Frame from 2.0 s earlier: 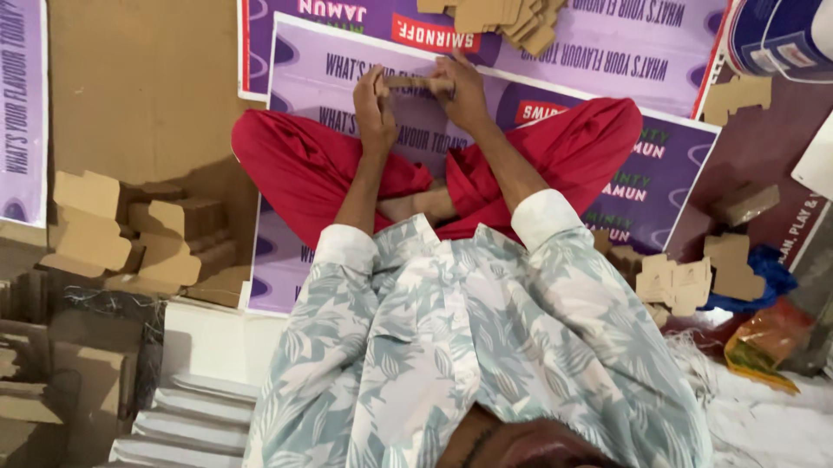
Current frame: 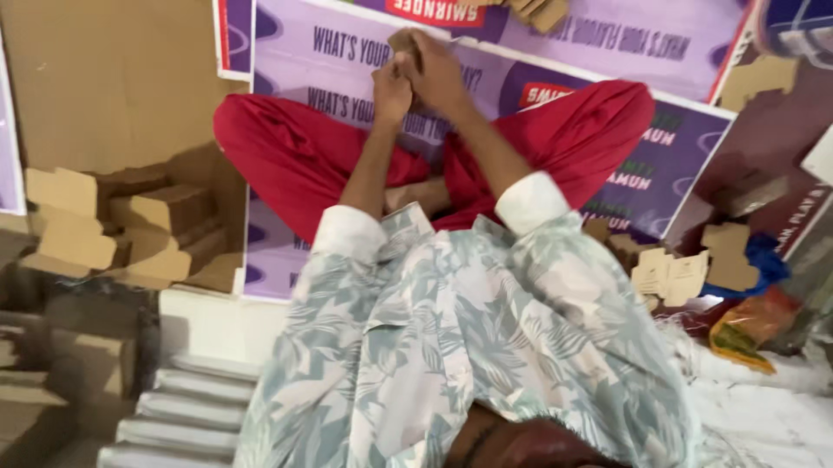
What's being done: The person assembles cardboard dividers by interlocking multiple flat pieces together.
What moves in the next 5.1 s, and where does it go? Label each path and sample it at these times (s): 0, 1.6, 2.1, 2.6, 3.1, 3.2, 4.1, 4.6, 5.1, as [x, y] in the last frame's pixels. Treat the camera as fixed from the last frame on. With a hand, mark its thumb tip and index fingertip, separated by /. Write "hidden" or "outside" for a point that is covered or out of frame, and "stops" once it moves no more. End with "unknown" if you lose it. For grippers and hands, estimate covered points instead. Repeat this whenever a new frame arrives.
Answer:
bunch of brown cardboard cutouts: [405, 52] [255, 9] [251, 41] stops
bunch of brown cardboard cutouts: hidden hidden [415, 52] [409, 62] [411, 61] [406, 52] [412, 79] [406, 77] [414, 69]
left hand: [408, 46]/[412, 49] outside [380, 41]/[374, 16] [395, 48]/[367, 9] [378, 40]/[370, 16] [374, 37]/[374, 33] [421, 50]/[420, 44] [406, 50]/[403, 58] [387, 38]/[351, 13]

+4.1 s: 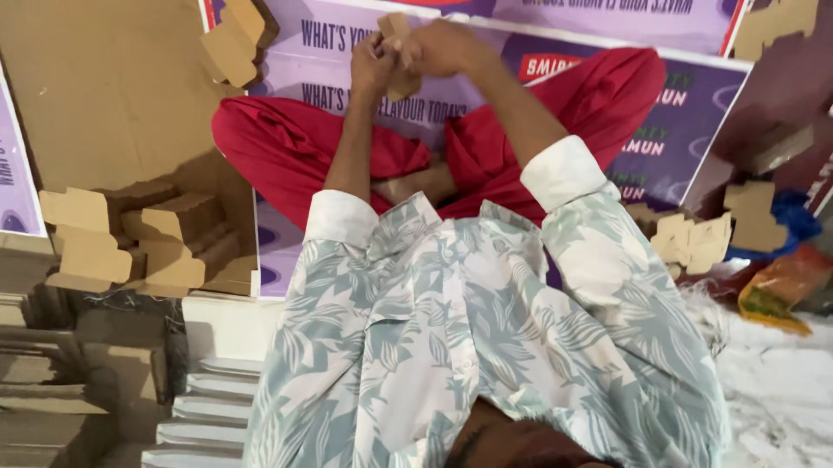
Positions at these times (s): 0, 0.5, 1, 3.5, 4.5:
bunch of brown cardboard cutouts: [400, 58] [393, 56] [399, 49] [223, 32] [223, 32]
bunch of brown cardboard cutouts: hidden hidden hidden outside [398, 50]
left hand: [407, 27]/[406, 22] [391, 29]/[390, 39] [369, 18]/outside [461, 91]/[459, 25] [369, 66]/outside
right hand: [404, 67]/[411, 58] outside [427, 9]/[419, 1] outside [399, 48]/outside

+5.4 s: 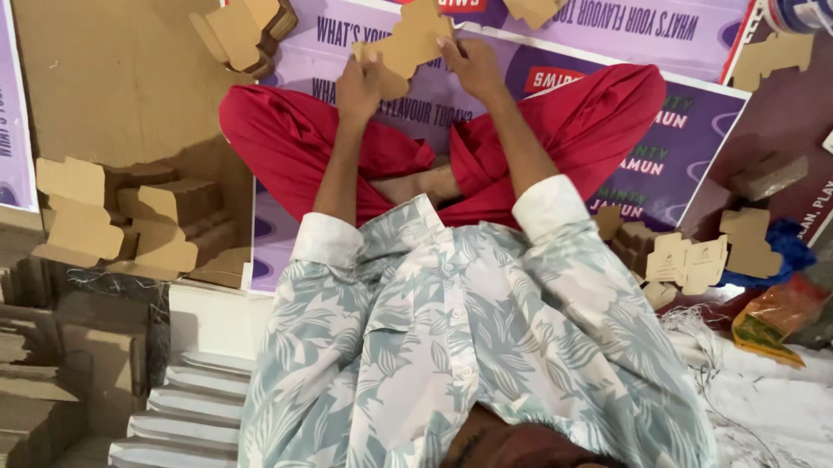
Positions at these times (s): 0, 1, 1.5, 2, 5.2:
bunch of brown cardboard cutouts: [404, 47] [404, 65] [401, 70] [411, 59] [242, 29]
left hand: [374, 32]/[370, 32] [417, 34]/[406, 39] [400, 54]/[389, 69] [414, 22]/[400, 14] [414, 60]/[414, 29]
right hand: [428, 33]/[438, 54] [415, 49]/[420, 48] unknown

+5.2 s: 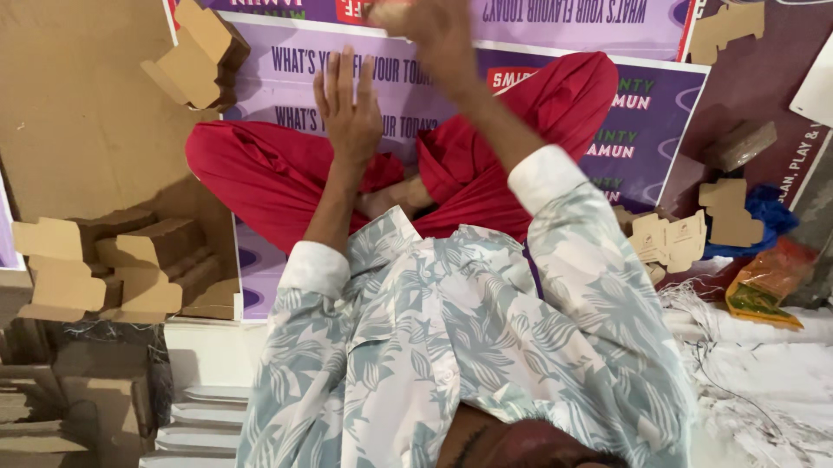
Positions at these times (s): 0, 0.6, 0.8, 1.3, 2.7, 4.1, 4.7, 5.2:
bunch of brown cardboard cutouts: [396, 16] [378, 75] [368, 77] [369, 74] [359, 80] [210, 71] [193, 80] [193, 80]
bunch of brown cardboard cutouts: hidden hidden hidden hidden outside outside outside [383, 36]
left hand: [371, 75]/[365, 45] [371, 87]/[341, 37] [354, 80]/[322, 37] [338, 57]/[331, 44] [359, 66]/[360, 81] [169, 59]/[158, 62] unknown
right hand: [405, 30]/[399, 8] [388, 71]/[386, 28] [389, 85]/[383, 10] [390, 66]/[394, 28] unknown

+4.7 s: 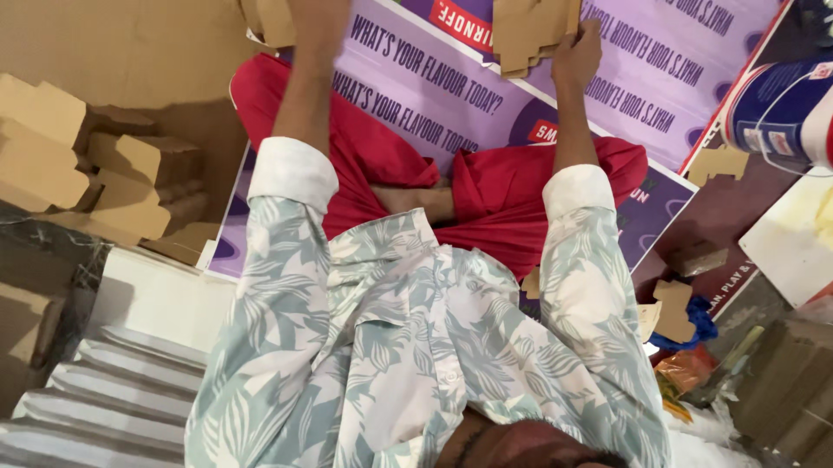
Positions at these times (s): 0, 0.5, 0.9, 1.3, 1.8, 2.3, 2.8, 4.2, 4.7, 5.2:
bunch of brown cardboard cutouts: [534, 29] [460, 55] [430, 67] [445, 74] [442, 71] [432, 70] [413, 95] [427, 99] [423, 91] [446, 70]
right hand: [574, 13]/[583, 9] [458, 52]/[463, 34] [438, 75]/[450, 49] [447, 81]/[464, 50] [451, 62]/[463, 49] [456, 61]/[458, 76] [433, 80]/[444, 75] [434, 82]/[440, 56] [534, 47]/[540, 52] [451, 42]/[452, 26]

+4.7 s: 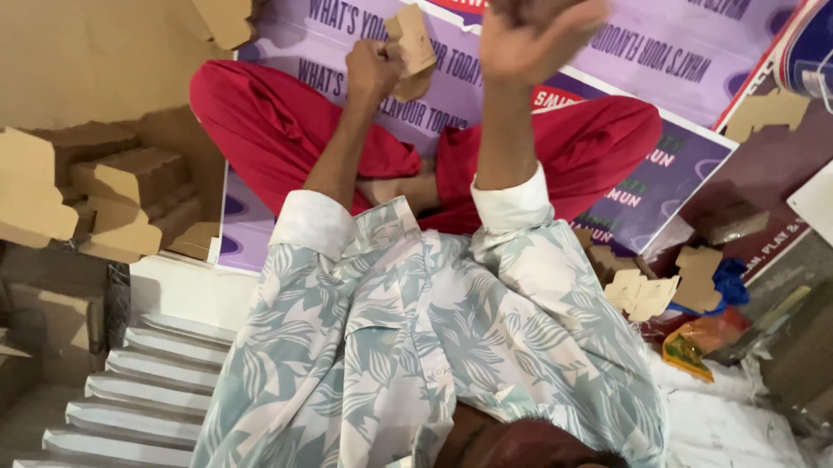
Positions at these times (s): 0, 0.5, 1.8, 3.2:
bunch of brown cardboard cutouts: [410, 52] [428, 31] outside [425, 19]
left hand: [415, 42]/[405, 48] [441, 22]/outside outside [418, 48]/outside
right hand: outside outside outside [436, 38]/outside

